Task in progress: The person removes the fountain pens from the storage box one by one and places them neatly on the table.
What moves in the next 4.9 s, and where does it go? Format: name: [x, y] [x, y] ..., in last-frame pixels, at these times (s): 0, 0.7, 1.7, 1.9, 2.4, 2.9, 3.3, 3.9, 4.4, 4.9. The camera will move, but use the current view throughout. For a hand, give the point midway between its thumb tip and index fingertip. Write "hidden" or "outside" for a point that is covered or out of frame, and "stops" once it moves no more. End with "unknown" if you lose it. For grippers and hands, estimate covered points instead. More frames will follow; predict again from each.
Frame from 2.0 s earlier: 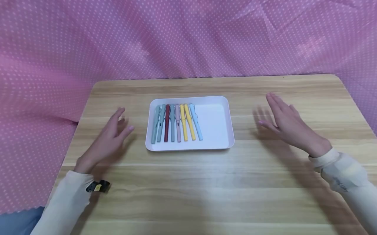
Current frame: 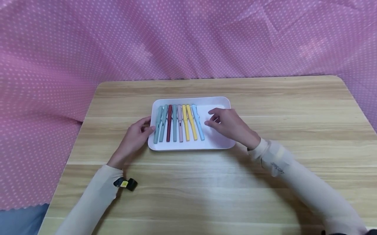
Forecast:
light blue fountain pen: [198, 122] [198, 121] [199, 120] [199, 120] [200, 120] [200, 120] [200, 119] [208, 106] [227, 99] [242, 102]
right hand: [204, 119] [196, 123] [199, 124] [199, 123] [199, 125] [198, 126] [197, 121] [206, 110] [225, 104] [239, 106]

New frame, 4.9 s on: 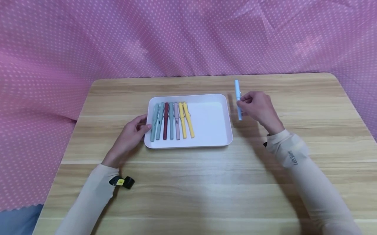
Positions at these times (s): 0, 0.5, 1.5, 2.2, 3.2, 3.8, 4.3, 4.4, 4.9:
light blue fountain pen: [239, 100] [243, 106] [243, 109] stops
right hand: [236, 104] [240, 109] [240, 112] [240, 112] [251, 99] [234, 93] [213, 100] [209, 102] [196, 115]

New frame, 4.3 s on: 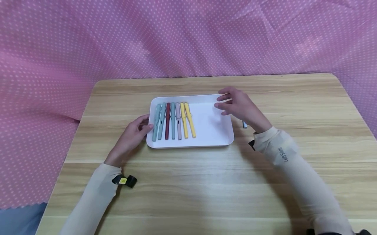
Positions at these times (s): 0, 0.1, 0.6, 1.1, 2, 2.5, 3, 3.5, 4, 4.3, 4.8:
yellow fountain pen: [190, 120] [190, 120] [190, 120] [190, 120] [192, 120] [193, 119] [195, 119] [197, 116] [209, 105] [221, 99] [241, 99]
right hand: [214, 100] [210, 102] [197, 115] [192, 121] [190, 122] [191, 122] [193, 123] [194, 119] [207, 110] [219, 105] [239, 103]

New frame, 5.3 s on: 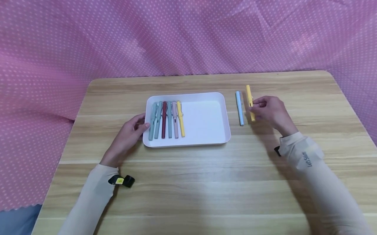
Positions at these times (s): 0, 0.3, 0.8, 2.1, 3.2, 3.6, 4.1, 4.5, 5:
yellow fountain pen: [250, 103] [255, 107] [255, 109] stops
right hand: [248, 108] [252, 111] [252, 113] [237, 91] [183, 112] [181, 120] stops

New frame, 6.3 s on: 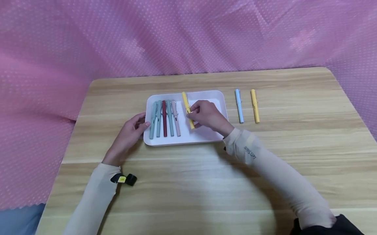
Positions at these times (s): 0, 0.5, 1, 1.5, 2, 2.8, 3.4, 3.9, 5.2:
yellow fountain pen: [188, 110] [203, 98] [226, 93] [245, 90] [261, 89] [272, 102] [269, 106] stops
right hand: [186, 115] [200, 104] [223, 99] [242, 95] [257, 94] [268, 106] [267, 111] [266, 111] [254, 90]

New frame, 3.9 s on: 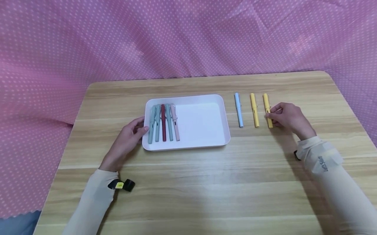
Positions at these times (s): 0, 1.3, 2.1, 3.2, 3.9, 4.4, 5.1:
right hand: [265, 115] [254, 94] [217, 98] [179, 123] [174, 127] stops

